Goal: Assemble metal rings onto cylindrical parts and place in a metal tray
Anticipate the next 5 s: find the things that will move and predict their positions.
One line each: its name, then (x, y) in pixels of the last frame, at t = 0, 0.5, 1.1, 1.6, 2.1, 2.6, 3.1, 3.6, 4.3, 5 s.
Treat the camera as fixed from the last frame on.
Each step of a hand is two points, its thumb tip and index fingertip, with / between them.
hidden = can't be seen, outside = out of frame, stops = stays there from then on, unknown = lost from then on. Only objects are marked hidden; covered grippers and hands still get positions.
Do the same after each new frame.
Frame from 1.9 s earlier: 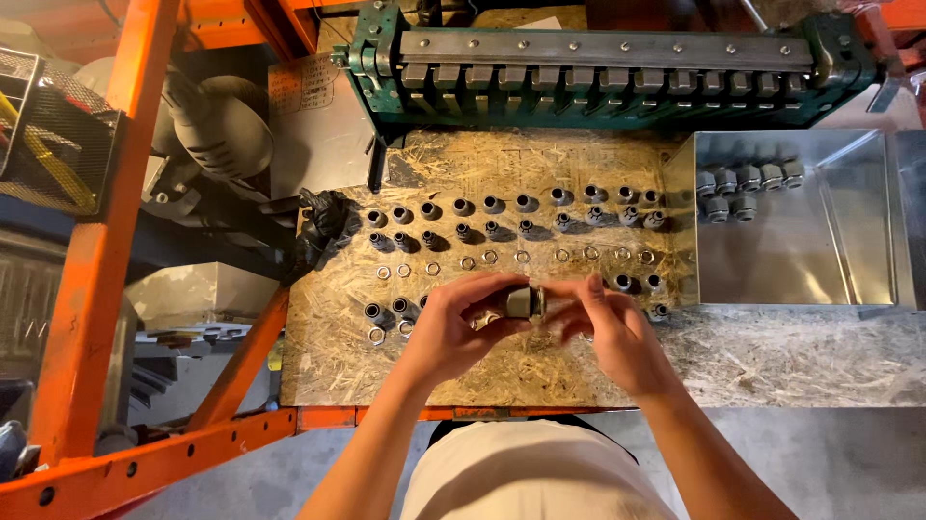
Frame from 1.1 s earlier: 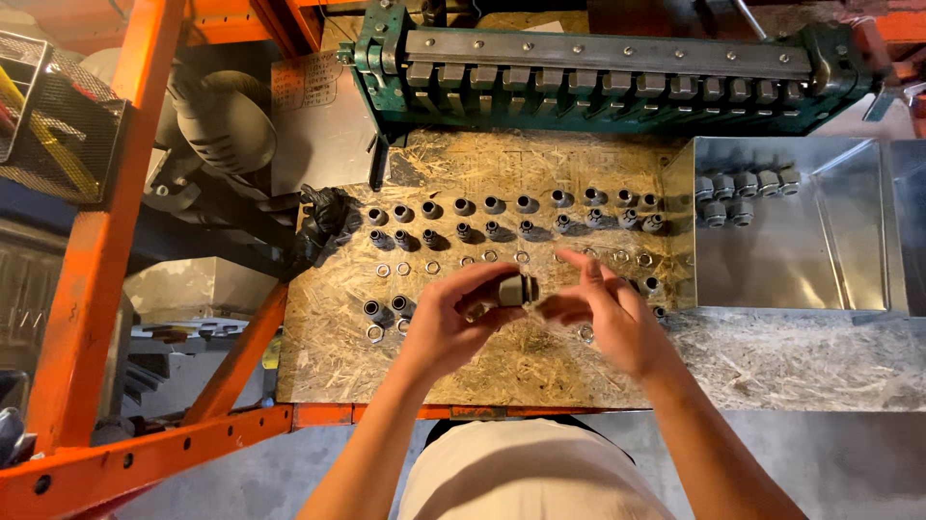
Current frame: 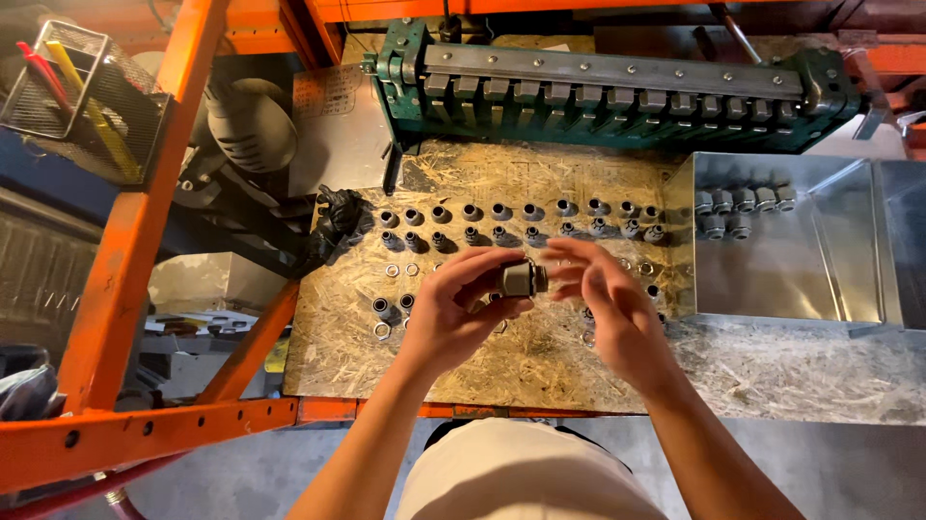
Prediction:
gray cylindrical fitting: (518, 280) (521, 285) (531, 297) (539, 297) (583, 314) (690, 315) (777, 234) (758, 233) (760, 223) (760, 223)
thin metal ring: (532, 279) (537, 286) (548, 296) (555, 296) (588, 319) hidden hidden hidden hidden hidden
left hand: (525, 304)/(520, 255) (532, 309)/(525, 260) (538, 316)/(542, 272) (553, 320)/(541, 273) (580, 333)/(589, 294) (650, 322)/(644, 317) (573, 355)/(566, 364) (547, 359)/(548, 368) (512, 375)/(501, 397) (501, 304)/(504, 303)
right hand: (594, 264)/(547, 245) (586, 275)/(534, 267) (553, 303)/(544, 283) (568, 295)/(550, 286) (588, 318)/(568, 308) (657, 334)/(662, 304) (753, 233)/(761, 252) (746, 230)/(760, 237) (601, 361)/(594, 347) (570, 381)/(563, 367)

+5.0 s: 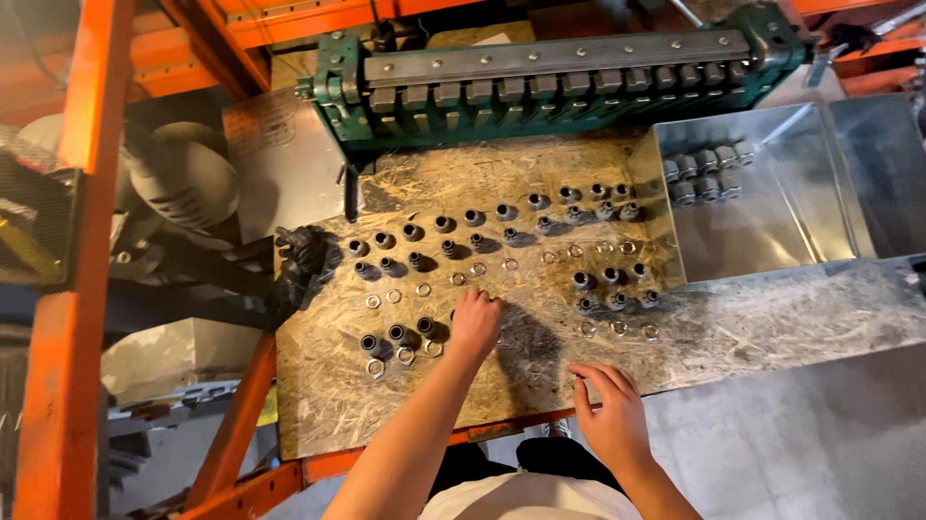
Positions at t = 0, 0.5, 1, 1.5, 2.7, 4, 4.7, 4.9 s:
gray cylindrical fitting: (488, 306) (482, 331) (468, 336) (465, 319) (537, 305) (537, 311) (532, 305) (530, 306)
thin metal ring: hidden hidden hidden (504, 313) (560, 299) (562, 298) (558, 292) (556, 294)
left hand: (492, 313)/(493, 311) (492, 346)/(483, 316) (482, 346)/(472, 318) (478, 333)/(463, 303) (541, 320)/(531, 278) (535, 332)/(530, 277) (531, 320)/(519, 272) (531, 321)/(518, 273)
right hand: (579, 382)/(569, 369) (501, 363)/(499, 333) (492, 344)/(494, 323) (505, 332)/(504, 299) (569, 331)/(563, 280) (605, 280)/(551, 306) (629, 288)/(554, 294) (645, 291)/(559, 253)

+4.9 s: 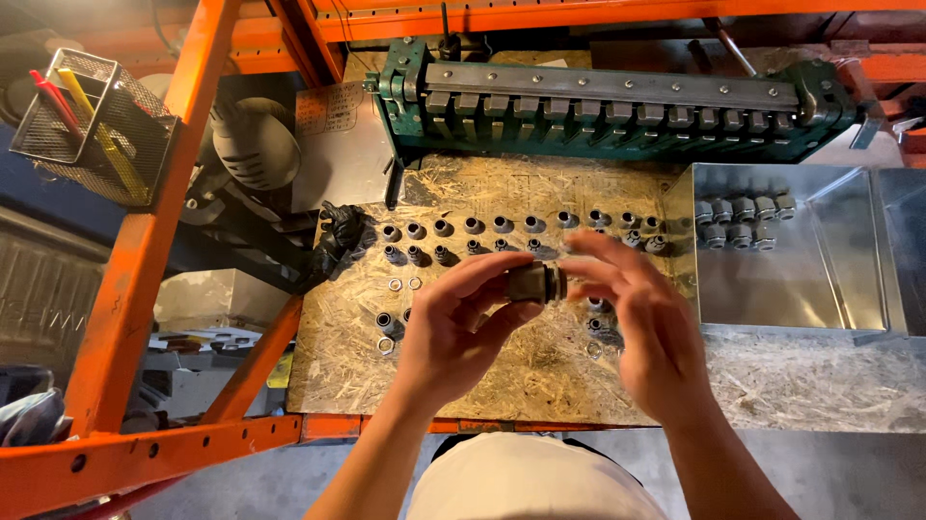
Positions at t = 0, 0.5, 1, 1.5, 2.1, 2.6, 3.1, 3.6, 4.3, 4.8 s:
gray cylindrical fitting: (528, 283) (527, 287) (532, 292) (545, 306) (614, 325) (751, 328) (801, 239) (774, 247) (786, 233) (786, 233)
thin metal ring: (557, 283) (550, 286) (554, 292) (566, 302) (627, 330) hidden hidden hidden hidden hidden
left hand: (532, 308)/(528, 261) (531, 312)/(526, 264) (536, 321)/(534, 272) (548, 326)/(556, 291) (623, 326)/(622, 316) (750, 317)/(720, 340) (664, 381)/(650, 380) (631, 381)/(633, 378) (586, 404)/(572, 414) (472, 400)/(460, 413)
right hand: (636, 290)/(568, 251) (640, 284)/(552, 299) (596, 318)/(564, 267) (569, 322)/(561, 284) (615, 357)/(616, 310) (726, 347)/(734, 316) (779, 237)/(786, 249) (769, 243)/(774, 261) (673, 340)/(671, 320) (520, 356)/(521, 339)

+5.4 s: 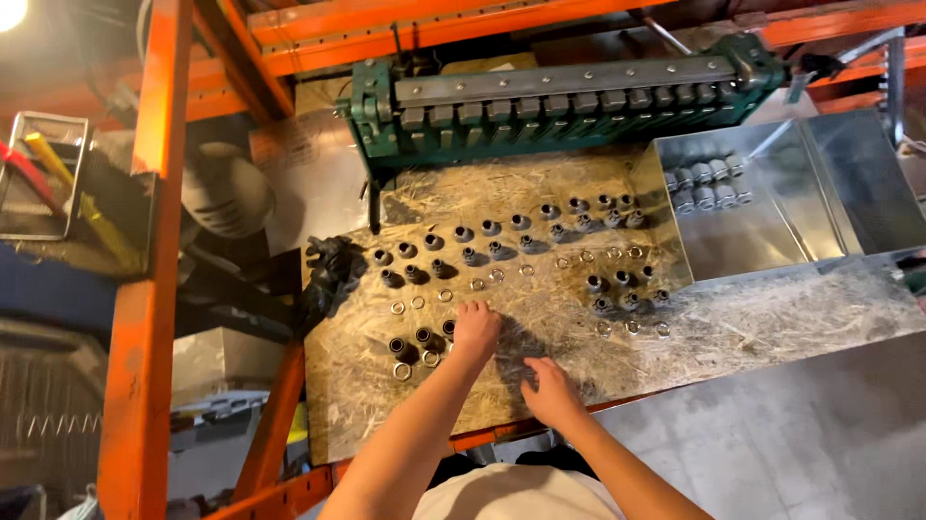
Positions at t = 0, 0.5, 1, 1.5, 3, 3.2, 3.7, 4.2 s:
gray cylindrical fitting: (473, 333) (459, 345) (445, 364) (462, 342) (608, 285) (598, 272) (599, 265) (587, 258)
thin metal ring: (490, 343) (490, 343) (492, 336) (495, 330) (615, 282) (611, 268) (618, 261) (598, 256)
left hand: (494, 323)/(489, 322) (462, 361)/(457, 333) (451, 375)/(449, 350) (460, 342)/(459, 322) (612, 310)/(610, 257) (602, 299)/(593, 247) (603, 294)/(599, 244) (592, 287)/(581, 241)
right hand: (524, 380)/(526, 362) (495, 359)/(494, 323) (502, 348)/(477, 336) (486, 343)/(492, 321) (633, 273)/(595, 278) (630, 290)/(612, 249) (682, 233)/(601, 255) (663, 251)/(602, 238)

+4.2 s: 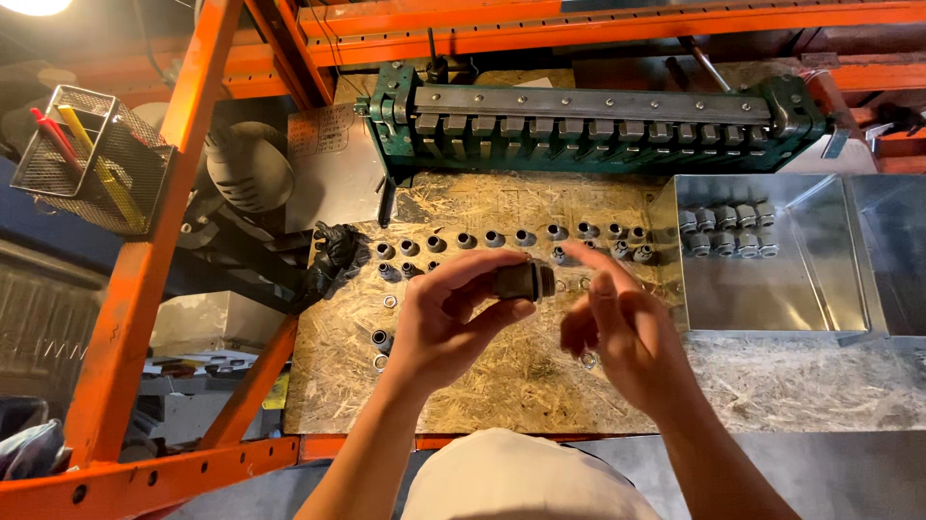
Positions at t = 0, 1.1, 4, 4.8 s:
gray cylindrical fitting: (517, 280) (543, 292) (786, 216) (786, 216)
thin metal ring: (538, 280) (560, 289) hidden hidden
gray cylindrical fitting: (437, 328) (437, 328) (437, 328) (421, 337)
left hand: (526, 309)/(523, 262) (558, 318)/(551, 276) (556, 423)/(566, 420) (445, 336)/(446, 330)
right hand: (595, 285)/(556, 263) (570, 302)/(555, 269) (749, 258)/(737, 248) (474, 383)/(473, 376)

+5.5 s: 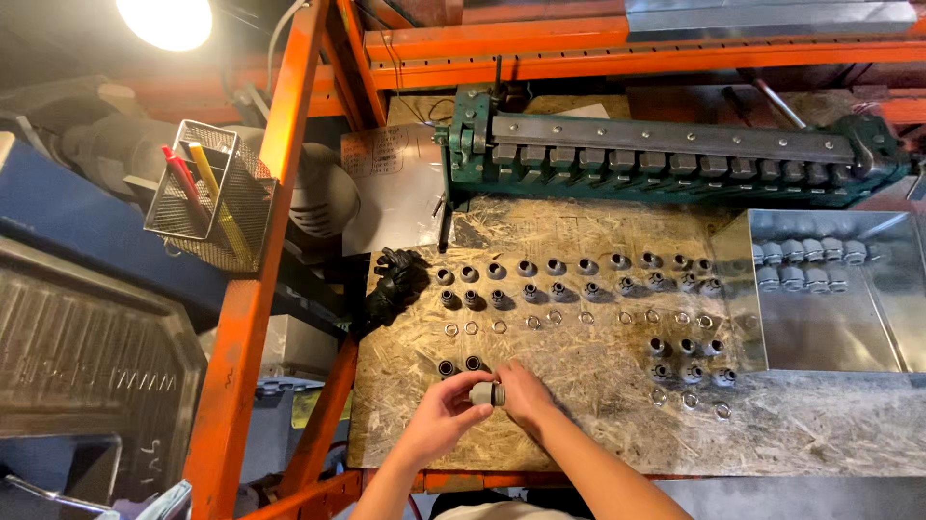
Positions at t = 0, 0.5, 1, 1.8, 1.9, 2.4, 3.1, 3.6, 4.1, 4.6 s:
gray cylindrical fitting: (486, 393) (501, 374) (509, 361) (657, 341) (660, 343) (649, 355) (662, 364) (671, 367) (679, 374) (682, 383)
thin metal ring: hidden hidden (538, 372) (696, 351) (699, 352) (685, 362) (690, 363) (713, 369) (729, 381) (704, 381)
left hand: (494, 405)/(498, 379) (510, 387)/(510, 361) (520, 382)/(517, 351) (682, 363)/(657, 327) (684, 361)/(659, 331) (674, 369)/(653, 333) (675, 395)/(669, 338) (685, 398)/(673, 337) (697, 413)/(683, 348) (697, 418)/(688, 356)
right hand: (513, 392)/(494, 378) (507, 395)/(507, 393) (529, 382)/(524, 362) (688, 379)/(697, 335) (688, 379)/(697, 344) (684, 393)/(680, 355) (693, 403)/(669, 342) (749, 344)/(677, 411) (834, 397)/(755, 315) (768, 375)/(657, 364)

